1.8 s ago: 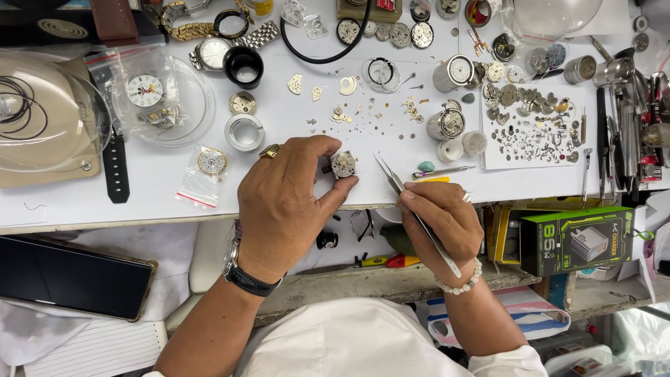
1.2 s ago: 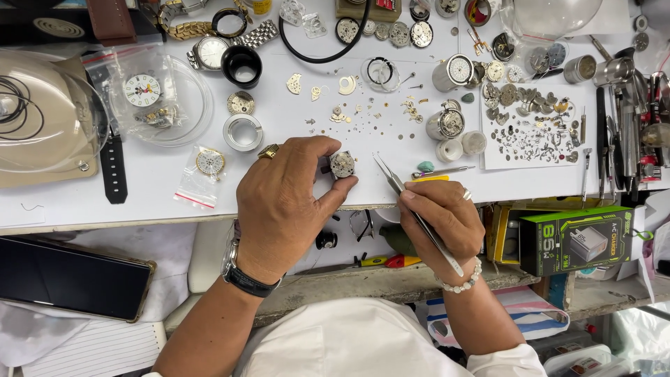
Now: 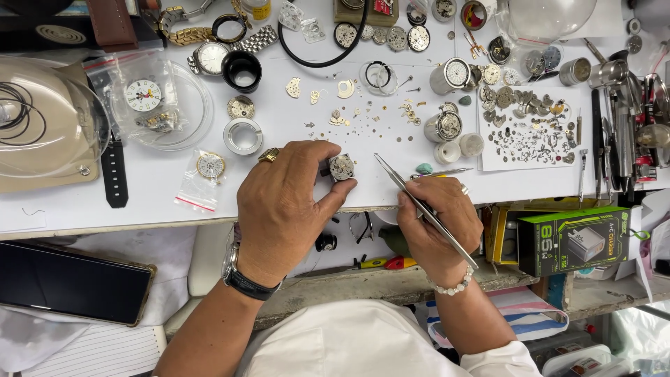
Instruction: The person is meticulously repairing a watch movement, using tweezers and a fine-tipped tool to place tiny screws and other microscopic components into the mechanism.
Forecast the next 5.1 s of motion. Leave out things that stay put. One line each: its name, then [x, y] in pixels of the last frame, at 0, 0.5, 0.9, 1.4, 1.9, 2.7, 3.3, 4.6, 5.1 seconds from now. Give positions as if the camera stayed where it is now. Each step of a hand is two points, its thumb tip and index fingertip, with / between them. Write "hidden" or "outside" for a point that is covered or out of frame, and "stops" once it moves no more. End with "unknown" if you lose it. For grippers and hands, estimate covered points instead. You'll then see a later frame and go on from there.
metal tweezers: [425, 210] [425, 211] [426, 211] [422, 230] [420, 227] [413, 222] stops
right hand: [407, 190]/[411, 189] [408, 191]/[411, 190] [408, 190]/[410, 191] [395, 211]/[403, 210] [389, 204]/[397, 205] [384, 202]/[389, 202] stops

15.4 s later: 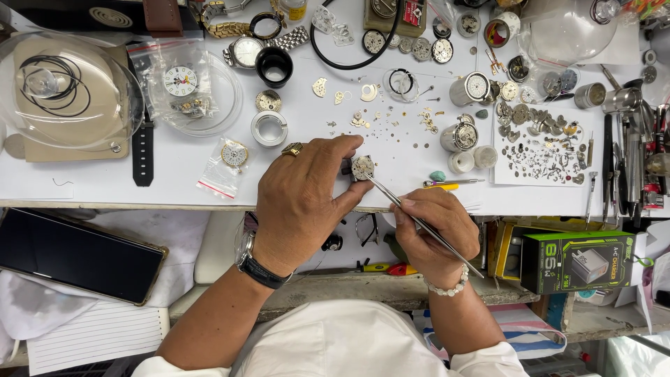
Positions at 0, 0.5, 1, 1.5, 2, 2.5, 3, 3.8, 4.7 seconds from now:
metal tweezers: [425, 226] [429, 229] [423, 237] [417, 233] [419, 233] [430, 273] [439, 308] [423, 305] outside
black loupe with wire headband: [333, 242] [333, 242] [333, 242] [333, 242] [333, 242] [333, 242] [333, 242] [333, 242] outside
dark-framed eyeglasses: hidden hidden hidden hidden hidden hidden [387, 334] [381, 297] outside
left hand: [370, 178]/[355, 145] [373, 183]/[358, 150] [381, 181]/[362, 146] [378, 179]/[363, 147] [377, 182]/[364, 148] outside [331, 306]/[324, 288] [270, 345]/[307, 314] outside/[270, 355]
right hand: [398, 204]/[405, 205] [401, 203]/[408, 208] [408, 223]/[412, 220] [405, 208]/[404, 214] [403, 213]/[405, 216] outside [419, 319]/[419, 315] [391, 288]/[403, 288] outside

